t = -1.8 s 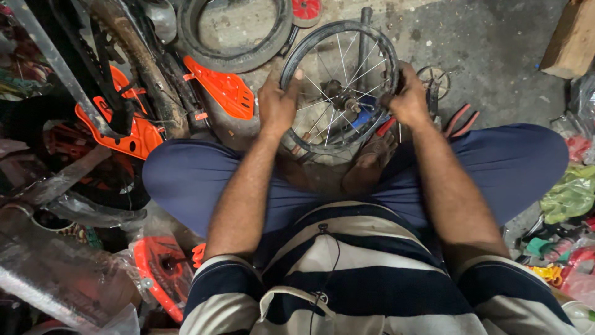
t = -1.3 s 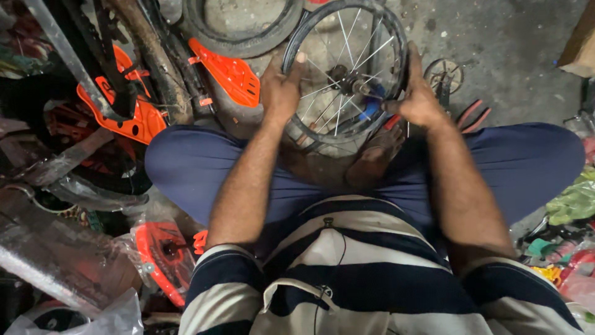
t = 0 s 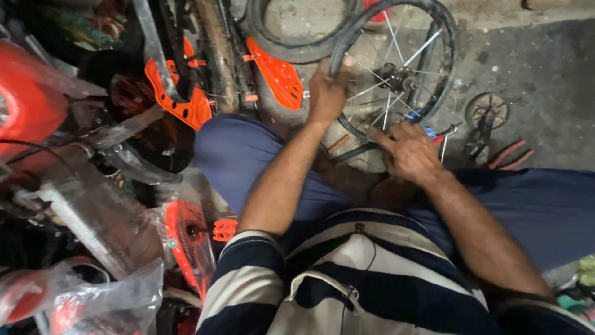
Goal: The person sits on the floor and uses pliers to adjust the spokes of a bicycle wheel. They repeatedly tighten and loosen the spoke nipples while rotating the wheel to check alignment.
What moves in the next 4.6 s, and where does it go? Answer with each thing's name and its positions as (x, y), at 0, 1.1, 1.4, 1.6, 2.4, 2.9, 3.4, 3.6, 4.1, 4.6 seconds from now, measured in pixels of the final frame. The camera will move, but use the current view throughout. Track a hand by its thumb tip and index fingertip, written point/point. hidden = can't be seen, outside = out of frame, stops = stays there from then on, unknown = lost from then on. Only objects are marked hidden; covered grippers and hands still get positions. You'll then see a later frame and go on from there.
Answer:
small spoked bicycle wheel: (394, 73) (418, 101) (413, 109) (413, 113) (411, 113) (403, 113) (401, 119) stops
left hand: (351, 63)/(347, 70) (372, 82)/(366, 88) (377, 86)/(368, 90) (381, 90)/(371, 93) (380, 93)/(371, 94) (371, 84)/(363, 93) (367, 82)/(362, 96) (367, 82)/(360, 96) (367, 81)/(360, 97) (369, 83)/(357, 92)
right hand: (387, 157)/(370, 129) (357, 144)/(380, 91) (362, 130)/(395, 78) (385, 109)/(407, 70) (410, 95)/(441, 76) (475, 101)/(483, 81) (464, 106)/(472, 89) (466, 106)/(472, 90) (465, 102)/(469, 91) (465, 93)/(453, 98)

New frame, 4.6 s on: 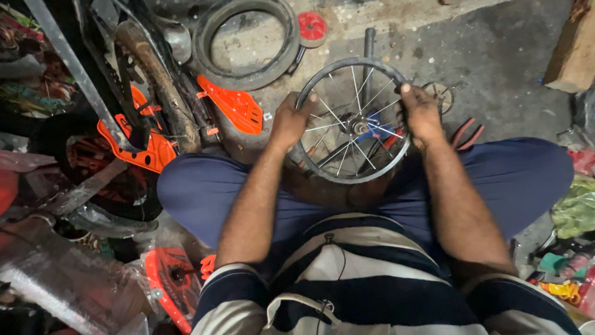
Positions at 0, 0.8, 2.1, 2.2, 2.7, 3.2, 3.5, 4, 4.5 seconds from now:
small spoked bicycle wheel: (353, 121) (334, 103) (308, 91) (305, 91) (310, 93) stops
blue tool with long black handle: (370, 133) (370, 133) (370, 133) (370, 133) (370, 133) (370, 133) (397, 149) (395, 134) (395, 134)
left hand: (314, 96)/(307, 105) (299, 89)/(285, 83) (295, 91)/(304, 71) (299, 95)/(302, 78) (302, 91)/(305, 78) (303, 93)/(309, 77) (303, 92)/(307, 77) (301, 91)/(306, 74) (296, 92)/(299, 74)
right hand: (404, 87)/(395, 93) (417, 83)/(410, 86) (367, 166)/(370, 166) (360, 160)/(361, 158) (353, 159)/(353, 153) (358, 157)/(355, 149) (362, 166)/(364, 163) (356, 176)/(360, 178) (365, 154)/(369, 154)

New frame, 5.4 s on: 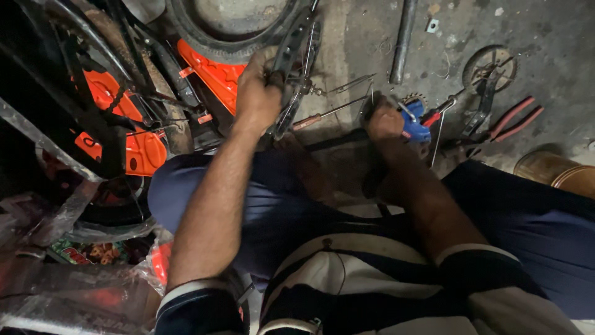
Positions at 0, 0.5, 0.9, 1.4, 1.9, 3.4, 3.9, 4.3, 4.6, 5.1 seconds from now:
small spoked bicycle wheel: (296, 76) (298, 78) (295, 85) (343, 98) (488, 36) (496, 30) (493, 25) (483, 27) stops
left hand: (277, 76)/(282, 52) (280, 77)/(284, 55) (286, 73)/(283, 61) (318, 98)/(311, 63) (140, 155)/(133, 130) (210, 140)/(217, 128) (212, 144)/(219, 132) (212, 146)/(220, 134) (210, 147)/(218, 135) (206, 152)/(215, 138)
right hand: (370, 111)/(380, 100) (362, 105)/(385, 104) (383, 94)/(392, 91) (383, 67)/(403, 45) (589, 12)/outside (554, 33)/(561, 48) (547, 28)/(557, 39) (539, 24)/(550, 32) (535, 26)/(544, 36) (537, 23)/(546, 32)

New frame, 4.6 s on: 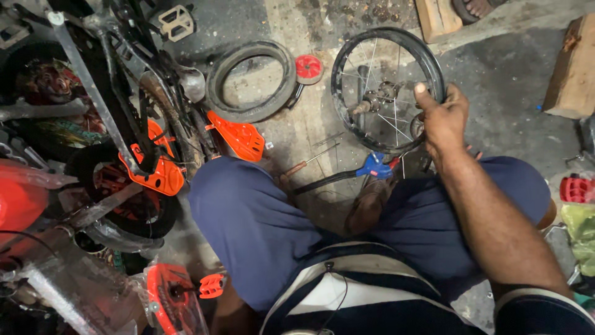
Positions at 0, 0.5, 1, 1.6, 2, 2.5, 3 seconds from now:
small spoked bicycle wheel: (388, 91) (387, 89) (360, 74) (320, 98) (319, 97) (316, 97) (306, 95)
left hand: (215, 180)/(224, 175) (211, 183)/(220, 178) (205, 131)/(198, 112) (258, 104)/(257, 103) (258, 105)/(252, 100) (250, 105)/(252, 103) (238, 105)/(249, 108)
right hand: (417, 88)/(426, 93) (416, 85)/(426, 91) (433, 75)/(424, 88) (398, 91)/(372, 100) (395, 92)/(372, 90) (366, 140)/(374, 91) (355, 150)/(383, 92)

